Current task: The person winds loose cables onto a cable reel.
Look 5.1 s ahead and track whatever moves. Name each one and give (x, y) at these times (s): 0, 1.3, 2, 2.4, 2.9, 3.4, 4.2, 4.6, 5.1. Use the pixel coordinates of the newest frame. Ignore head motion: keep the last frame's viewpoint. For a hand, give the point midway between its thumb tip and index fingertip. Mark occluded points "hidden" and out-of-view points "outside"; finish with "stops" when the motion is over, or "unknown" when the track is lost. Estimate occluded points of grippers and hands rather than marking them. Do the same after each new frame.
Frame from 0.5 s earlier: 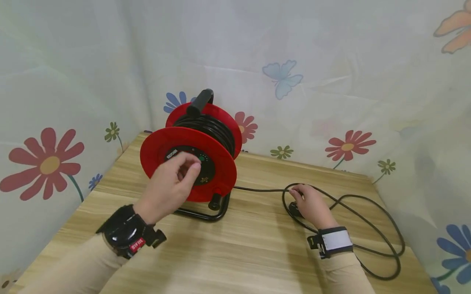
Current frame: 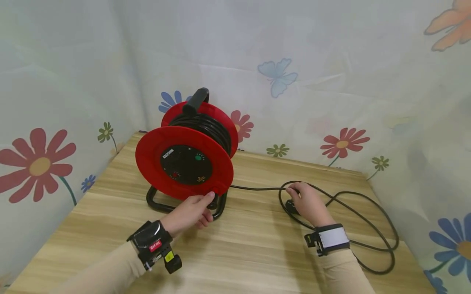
left hand: (218, 200) (213, 204) (209, 204) (207, 204) (199, 204) (196, 203) (196, 203) (196, 203) (191, 202)
right hand: (289, 189) (279, 198) (281, 201) (278, 202) (283, 203) (290, 202) (308, 206) (323, 210) (316, 211)

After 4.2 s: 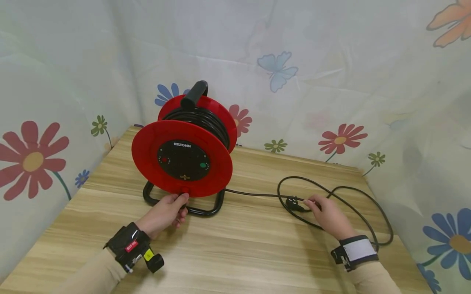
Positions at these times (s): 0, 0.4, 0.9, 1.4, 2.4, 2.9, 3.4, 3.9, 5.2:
left hand: (194, 199) (194, 198) (189, 198) (179, 195) (161, 182) (152, 173) (147, 165) (145, 153) (174, 137)
right hand: (306, 201) (321, 206) (314, 207) (304, 208) (287, 207) (279, 206) (269, 204) (260, 201) (236, 194)

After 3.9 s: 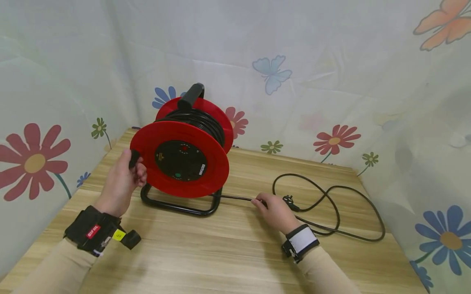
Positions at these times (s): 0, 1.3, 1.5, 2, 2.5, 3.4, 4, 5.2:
red cable reel: (183, 151) (183, 151) (183, 151) (183, 152) (185, 151) (188, 150) (188, 150) (193, 148)
left hand: (143, 154) (171, 138) (171, 139) (172, 139) (172, 140) (165, 140) (173, 143) (191, 140)
right hand: (256, 201) (232, 193) (234, 195) (261, 204) (310, 218) (337, 220) (331, 218) (325, 219)

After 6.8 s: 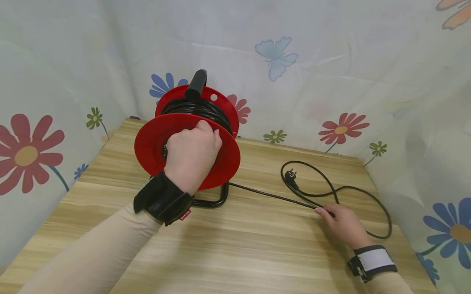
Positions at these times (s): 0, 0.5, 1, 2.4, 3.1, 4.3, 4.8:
black power cable with plug: (330, 194) (330, 193) (329, 193) (326, 192) (323, 191) (313, 191) (308, 192)
left hand: (213, 138) (216, 141) (220, 144) (229, 152) (233, 158) (229, 182) (223, 187)
right hand: (319, 209) (315, 209) (315, 209) (306, 205) (299, 201) (276, 195) (269, 194)

